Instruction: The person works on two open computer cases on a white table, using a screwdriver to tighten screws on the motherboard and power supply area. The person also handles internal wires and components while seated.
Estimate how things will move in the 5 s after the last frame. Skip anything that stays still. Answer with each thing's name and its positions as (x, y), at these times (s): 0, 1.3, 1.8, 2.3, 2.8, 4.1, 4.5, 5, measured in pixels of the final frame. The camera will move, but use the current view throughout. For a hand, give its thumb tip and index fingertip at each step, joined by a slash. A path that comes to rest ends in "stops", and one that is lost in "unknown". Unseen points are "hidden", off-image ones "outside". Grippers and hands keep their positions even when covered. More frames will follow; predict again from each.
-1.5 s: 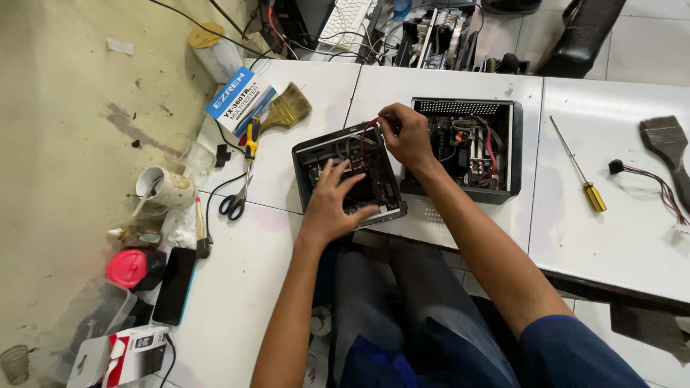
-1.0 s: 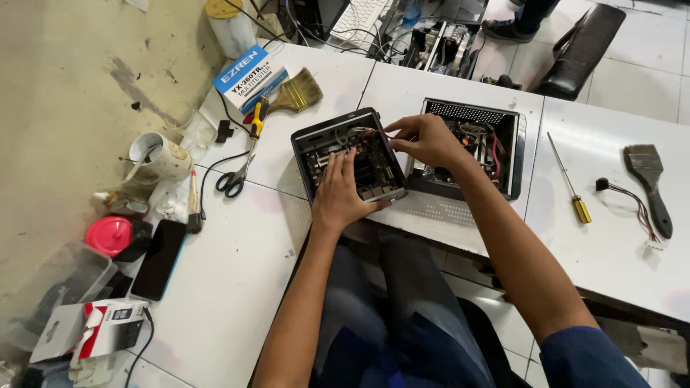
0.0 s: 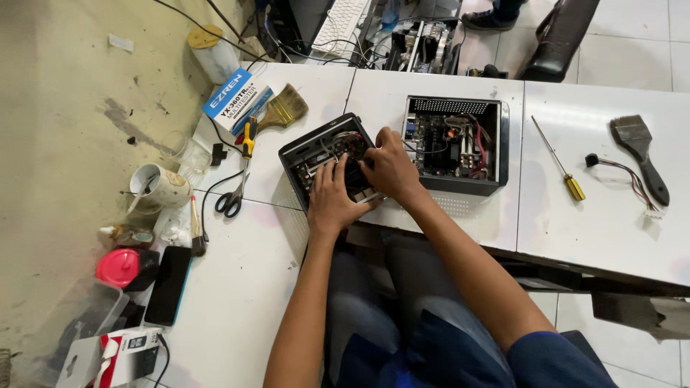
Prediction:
open black computer case with black fan: (332, 167) (332, 168) (331, 167) (331, 170) (328, 174) (334, 178) (327, 183) (327, 179)
right hand: (361, 164)/(368, 159) (365, 163)/(371, 160) (365, 163)/(370, 161) (373, 156)/(370, 153) (371, 160)/(372, 156) (373, 158)/(371, 152) (362, 170)/(361, 166) (359, 168)/(359, 165)

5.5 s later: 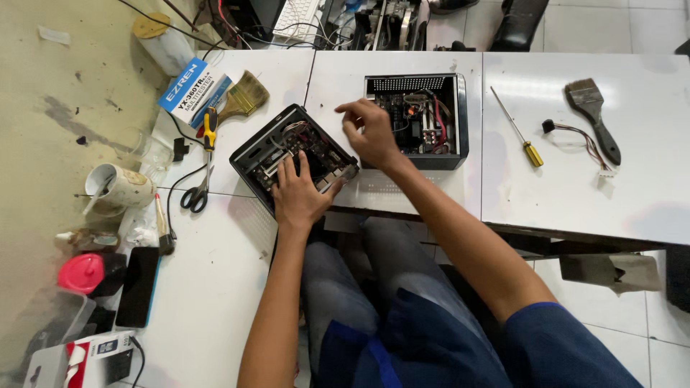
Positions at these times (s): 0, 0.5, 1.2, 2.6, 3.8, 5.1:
black cooling fan with orange hub: (411, 111) (422, 87) (441, 44) (409, 101) (408, 108) (405, 102)
left hand: (347, 179)/(302, 154) (344, 176)/(304, 147) (344, 177)/(305, 146) (345, 176)/(305, 147) (385, 170)/(383, 143) (384, 174)/(383, 147)
right hand: (345, 121)/(334, 113) (374, 128)/(371, 123) (449, 39)/(434, 45) (418, 86)/(394, 80) (409, 125)/(393, 107) (406, 108)/(396, 93)

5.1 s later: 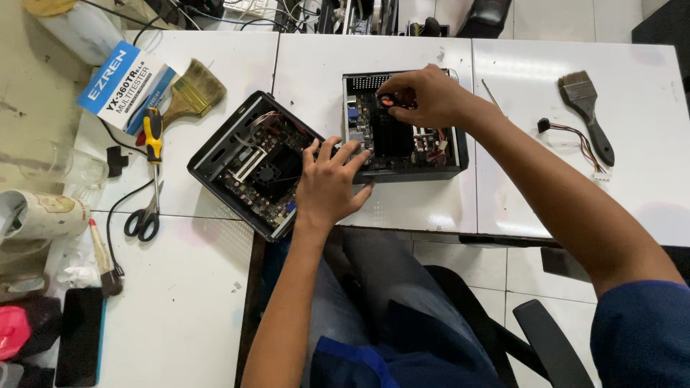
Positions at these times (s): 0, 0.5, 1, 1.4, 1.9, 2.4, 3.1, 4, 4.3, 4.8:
long screwdriver with translucent yellow handle: (493, 99) (493, 99) (493, 99) (493, 99) (493, 99) (493, 99) (493, 99) (432, 65) (403, 69) (410, 44)
black cooling fan with orange hub: (389, 101) (400, 112) (399, 112) (401, 115) (399, 116) (400, 112) (395, 124) stops
left hand: (369, 187)/(366, 157) (372, 187)/(367, 154) (373, 186)/(366, 155) (373, 187)/(368, 156) (373, 190)/(367, 158) (391, 123)/(397, 108) (401, 132)/(393, 122) (405, 154)/(391, 123) stops
right hand: (392, 111)/(379, 92) (399, 125)/(387, 105) (398, 127)/(386, 112) (393, 125)/(387, 116) (397, 131)/(398, 123) (403, 120)/(393, 117) (538, 139)/(551, 127) (418, 88)/(421, 91) (398, 79)/(400, 87) (400, 52)/(397, 70)

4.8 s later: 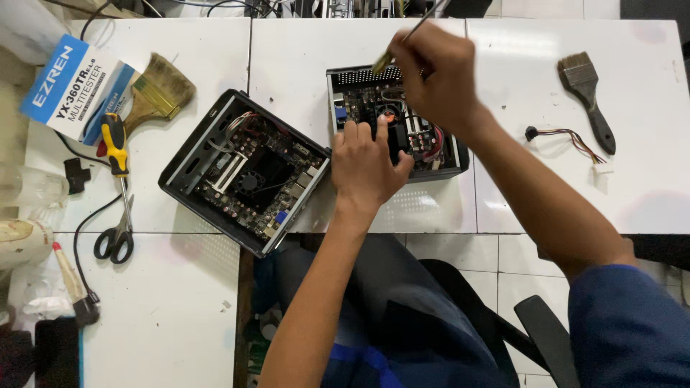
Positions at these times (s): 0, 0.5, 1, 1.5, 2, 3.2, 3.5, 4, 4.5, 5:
open black computer case with black fan: (245, 172) (245, 172) (245, 172) (245, 172) (246, 171) (282, 175) (282, 177) stops
long screwdriver with translucent yellow handle: (408, 38) (380, 71) (403, 40) (493, 145) (478, 148) (595, 177) stops
black cooling fan with orange hub: (388, 116) (387, 117) (391, 115) (390, 113) (387, 108) (399, 100) stops
left hand: (401, 153)/(382, 118) (403, 152)/(382, 118) (405, 153)/(383, 117) (401, 152)/(394, 123) (304, 169)/(278, 154) (325, 182)/(318, 162) (314, 171)/(312, 163) (265, 163)/(265, 147) (269, 216)/(268, 175) (289, 215)/(281, 166)
right hand: (392, 41)/(389, 62) (376, 85)/(375, 88) (410, 32)/(407, 43) (489, 112)/(492, 118) (461, 98)/(466, 99) (399, 104)/(406, 102) stops

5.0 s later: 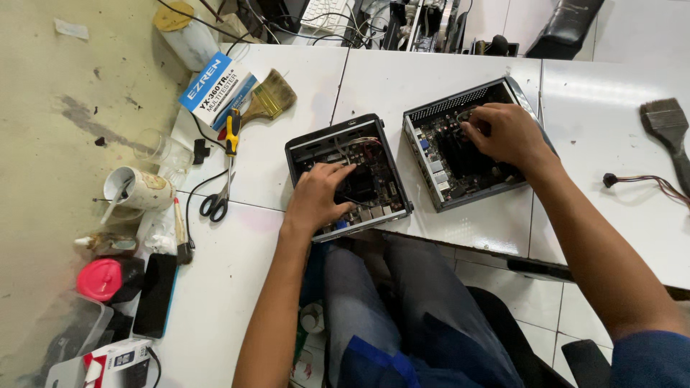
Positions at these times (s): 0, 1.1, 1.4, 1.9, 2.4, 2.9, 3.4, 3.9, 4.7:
open black computer case with black fan: (348, 177) (316, 163) (300, 169) (299, 168) (299, 167) (318, 162) stops
left hand: (352, 209)/(353, 167) (337, 180)/(315, 148) (326, 174)/(295, 150) (327, 175)/(294, 152) (328, 174)/(295, 153) (348, 168)/(313, 146) (411, 147)/(395, 138) (412, 152)/(398, 141) (425, 152)/(411, 127)
right hand: (466, 128)/(474, 128) (466, 122)/(470, 124) (466, 122)/(474, 125) (466, 122)/(476, 126) (467, 122)/(474, 124) (433, 168)/(437, 161) (427, 186)/(436, 196) (421, 191)/(432, 194) (484, 121)/(492, 113)

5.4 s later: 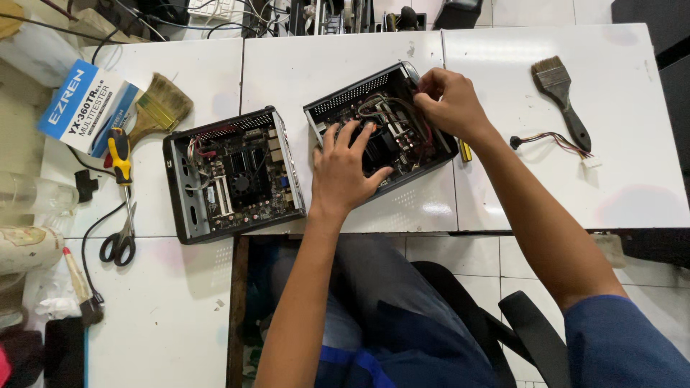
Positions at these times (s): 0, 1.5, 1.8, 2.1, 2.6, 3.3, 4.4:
left hand: (389, 169)/(371, 125) (368, 145)/(359, 103) (367, 136)/(340, 92) (370, 133)/(331, 96) (367, 135)/(329, 102) stops
right hand: (421, 98)/(420, 96) (430, 94)/(427, 91) (431, 95)/(428, 91) (425, 94)/(422, 91) (476, 90)/(471, 77) (479, 115)/(471, 109) (466, 118)/(465, 110)

